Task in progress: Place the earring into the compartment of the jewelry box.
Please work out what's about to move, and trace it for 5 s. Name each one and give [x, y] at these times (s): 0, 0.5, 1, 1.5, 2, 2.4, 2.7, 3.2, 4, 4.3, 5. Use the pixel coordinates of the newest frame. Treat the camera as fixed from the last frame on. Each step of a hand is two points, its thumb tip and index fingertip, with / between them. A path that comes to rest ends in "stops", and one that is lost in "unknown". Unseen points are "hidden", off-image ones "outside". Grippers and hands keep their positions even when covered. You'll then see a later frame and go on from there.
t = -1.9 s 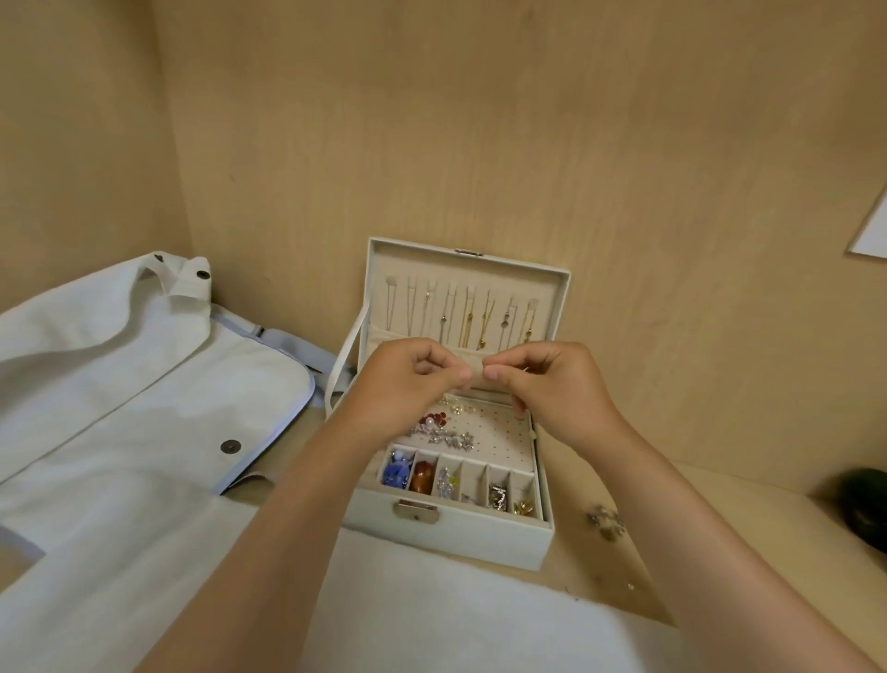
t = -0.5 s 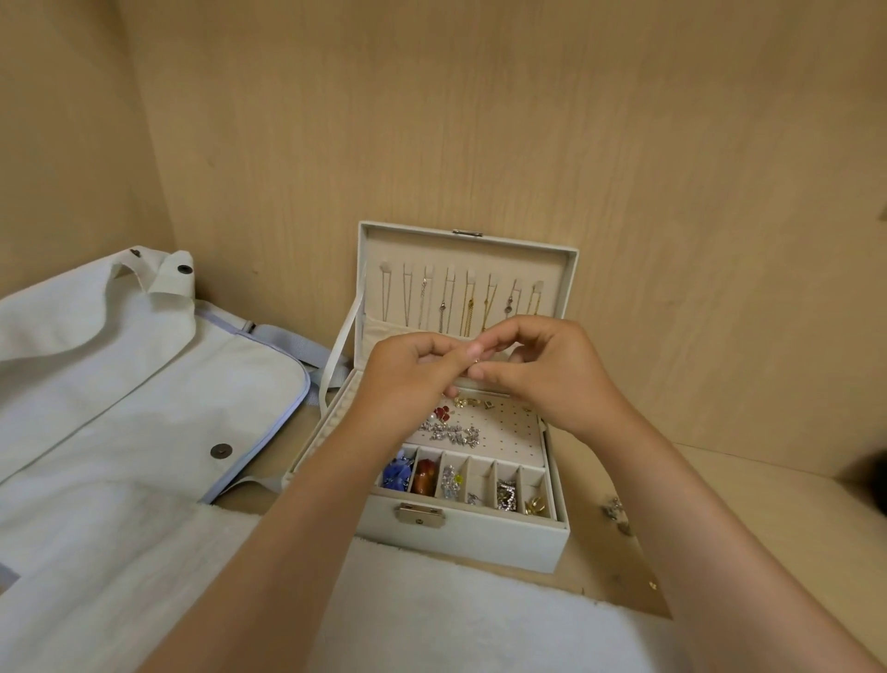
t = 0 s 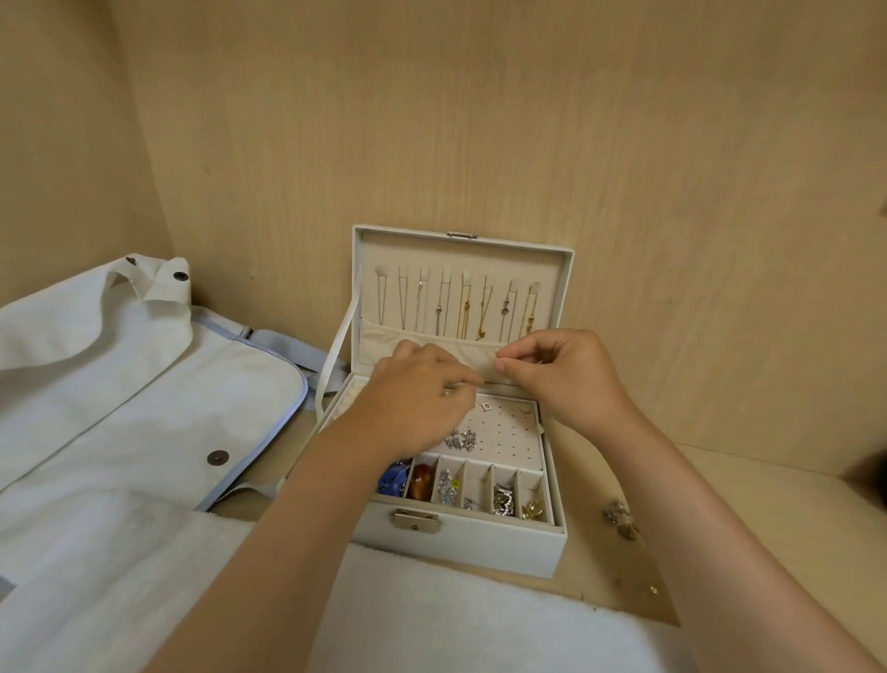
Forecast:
small silver stud earring: [495, 361] [483, 383] [469, 394] [486, 407] stops
small gold stud earring: hidden hidden hidden hidden hidden hidden hidden hidden [660, 475] [624, 487] [626, 466]
silver crystal stud earring: hidden hidden hidden hidden hidden hidden hidden hidden hidden [625, 520] [638, 474]
left hand: [470, 379]/[491, 372] [459, 381]/[471, 381] [450, 396]/[466, 389] [452, 394]/[469, 384] [463, 406]/[485, 393] [485, 387]/[502, 367] [598, 424]/[613, 420] [655, 535]/[665, 531] [673, 490]/[667, 477] [646, 488]/[643, 479] [642, 472]/[650, 465]
right hand: [494, 365]/[498, 358] [485, 385]/[485, 386] [472, 385]/[472, 388] [489, 380]/[482, 388] [483, 403]/[481, 405] [531, 386]/[522, 389] [636, 463]/[624, 463] [691, 544]/[664, 532] [657, 468]/[659, 491] [636, 532]/[637, 526] [646, 474]/[639, 479]

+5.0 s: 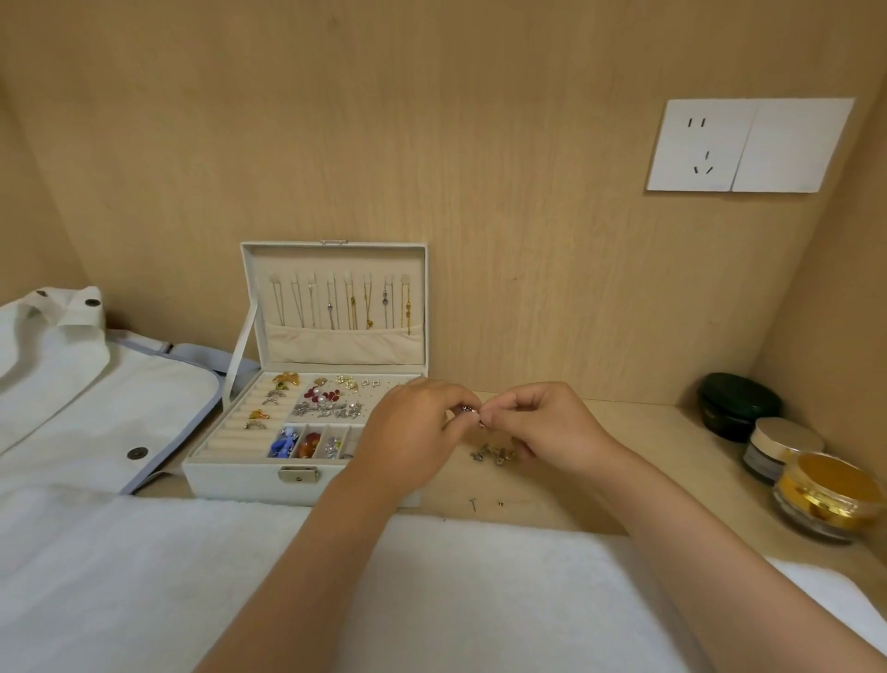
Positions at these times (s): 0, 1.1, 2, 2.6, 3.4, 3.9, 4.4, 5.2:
small gold stud earring: [467, 409] [323, 337] [316, 372] hidden hidden hidden hidden hidden
silver crystal stud earring: [478, 415] hidden hidden hidden [338, 343] [333, 342] [359, 347] [364, 399]
left hand: [478, 413]/[486, 406] [323, 342]/[329, 350] [298, 358]/[300, 349] [307, 355]/[307, 350] [335, 350]/[336, 342] [327, 342]/[334, 347] [333, 368]/[348, 368] [339, 398]/[361, 399]
right hand: [484, 414]/[479, 419] [330, 344]/[327, 332] [319, 375]/[323, 373] [318, 359]/[312, 360] [340, 344]/[341, 339] [333, 357]/[331, 335] [359, 353]/[356, 344] [365, 400]/[365, 403]

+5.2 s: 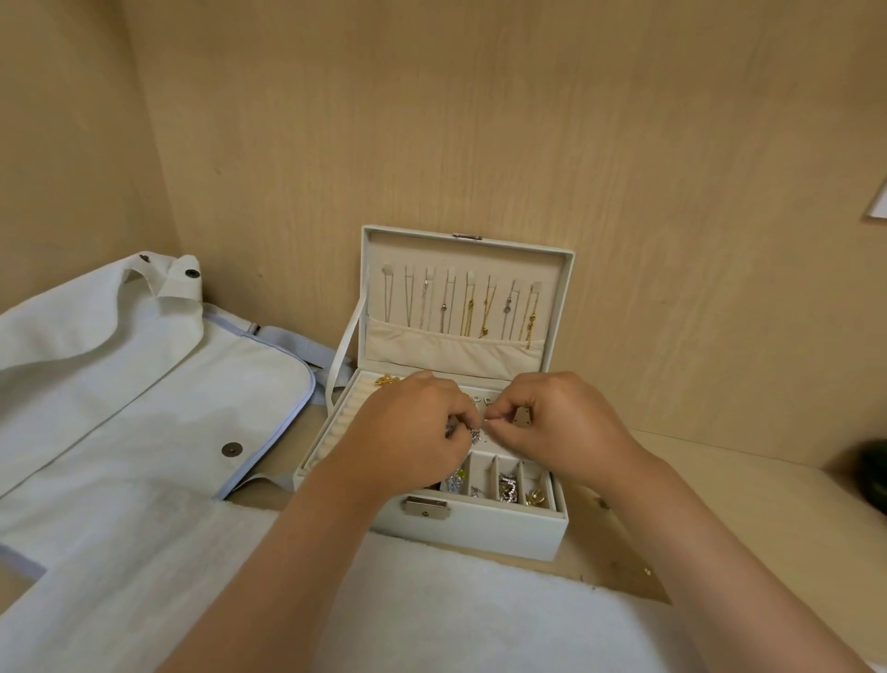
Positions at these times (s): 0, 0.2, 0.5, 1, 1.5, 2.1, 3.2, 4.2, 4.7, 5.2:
silver rhinestone earring: hidden hidden hidden hidden hidden [650, 498] [600, 448] [625, 439] [520, 398] [487, 462]
silver crystal stud earring: hidden hidden hidden hidden hidden hidden [599, 500] [606, 433] [498, 382] [443, 391]
left hand: [463, 418]/[485, 421] [462, 420]/[482, 424] [462, 419]/[484, 420] [480, 411]/[496, 404] [650, 474]/[660, 459] [632, 473]/[653, 468] [622, 455]/[622, 451] [637, 446]/[649, 431] [508, 384]/[502, 379] [443, 395]/[448, 390]
right hand: [489, 424]/[490, 427] [486, 425]/[487, 428] [506, 420]/[485, 426] [543, 400]/[524, 403] [693, 498]/[662, 488] [664, 497]/[660, 498] [612, 497]/[598, 484] [637, 432]/[625, 450] [531, 395]/[522, 396] [484, 468]/[479, 457]

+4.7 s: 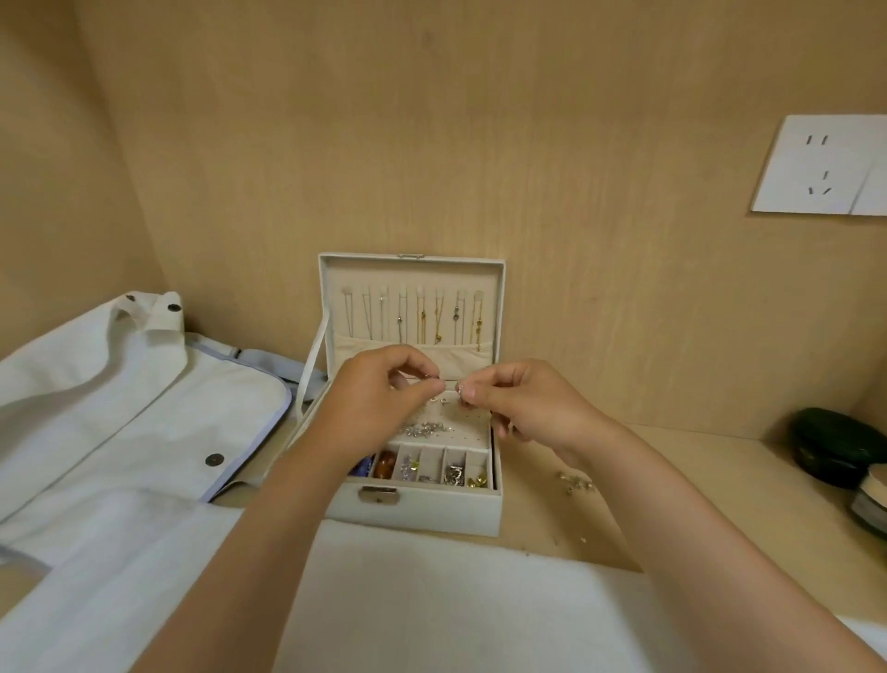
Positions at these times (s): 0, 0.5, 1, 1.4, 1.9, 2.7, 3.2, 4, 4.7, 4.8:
silver rhinestone earring: [460, 394] [435, 453] [429, 471] stops
silver crystal stud earring: [442, 382] [394, 394] [394, 381] [423, 384] [452, 416] [453, 433] stops
left hand: [445, 383]/[439, 378] [391, 397]/[394, 392] [390, 382]/[389, 375] [423, 376]/[418, 380] [417, 423]/[437, 409] [428, 437]/[447, 415] [454, 419]/[463, 395] [551, 468]/[570, 470] [555, 454]/[564, 450] [561, 454]/[569, 446]
right hand: [466, 391]/[461, 392] [430, 458]/[426, 449] [426, 412]/[411, 394] [415, 401]/[416, 379] [453, 419]/[451, 416] [461, 430]/[454, 433] [505, 413]/[497, 415] [587, 481]/[583, 481] [590, 480]/[568, 474] [584, 485]/[572, 477]

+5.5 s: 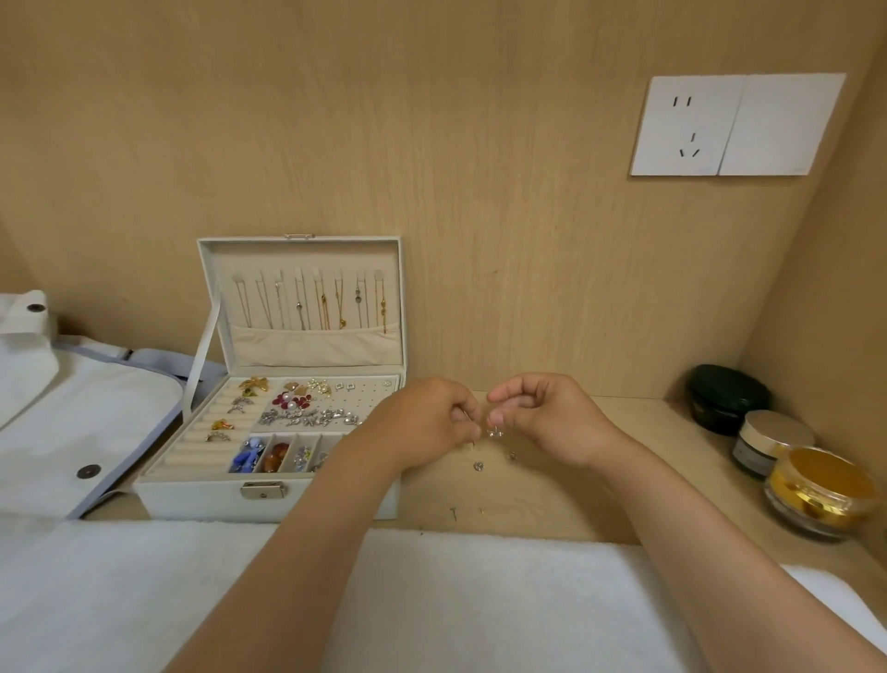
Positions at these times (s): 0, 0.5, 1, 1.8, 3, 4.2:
silver dangling earring: [471, 438] [439, 401] [323, 374] [275, 366] [264, 416] hidden
crystal drop earring: [495, 430] [445, 379] hidden hidden hidden [268, 380]
left hand: [480, 430]/[480, 424] [443, 378]/[446, 399] [314, 375]/[327, 378] [268, 367]/[275, 369] [245, 379]/[248, 387] [268, 360]/[281, 362]
right hand: [491, 419]/[490, 403] [444, 368]/[445, 360] [324, 362]/[324, 356] [284, 383]/[273, 360] [271, 410]/[273, 410] [277, 385]/[273, 366]

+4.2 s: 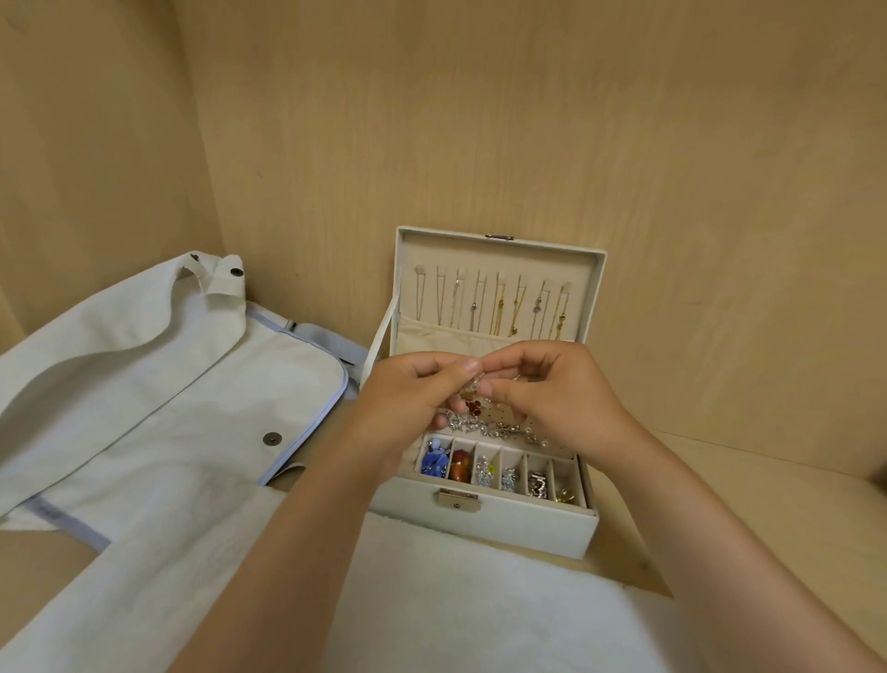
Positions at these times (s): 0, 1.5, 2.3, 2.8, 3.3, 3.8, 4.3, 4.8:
crystal drop earring: [474, 384] [531, 397] [574, 451] [574, 470] [570, 478] [569, 487] hidden hidden
left hand: [474, 363]/[484, 367] [521, 403]/[535, 392] [553, 468]/[566, 470] [563, 495]/[567, 456] [567, 500]/[569, 466] [568, 499]/[563, 455] [610, 445]/[609, 432] [667, 493]/[679, 501]
right hand: [478, 391]/[476, 370] [539, 398]/[534, 393] [571, 452]/[567, 445] [576, 461]/[574, 465] [566, 467]/[568, 475] [564, 467]/[558, 470] [694, 444]/[680, 440] [702, 517]/[687, 503]

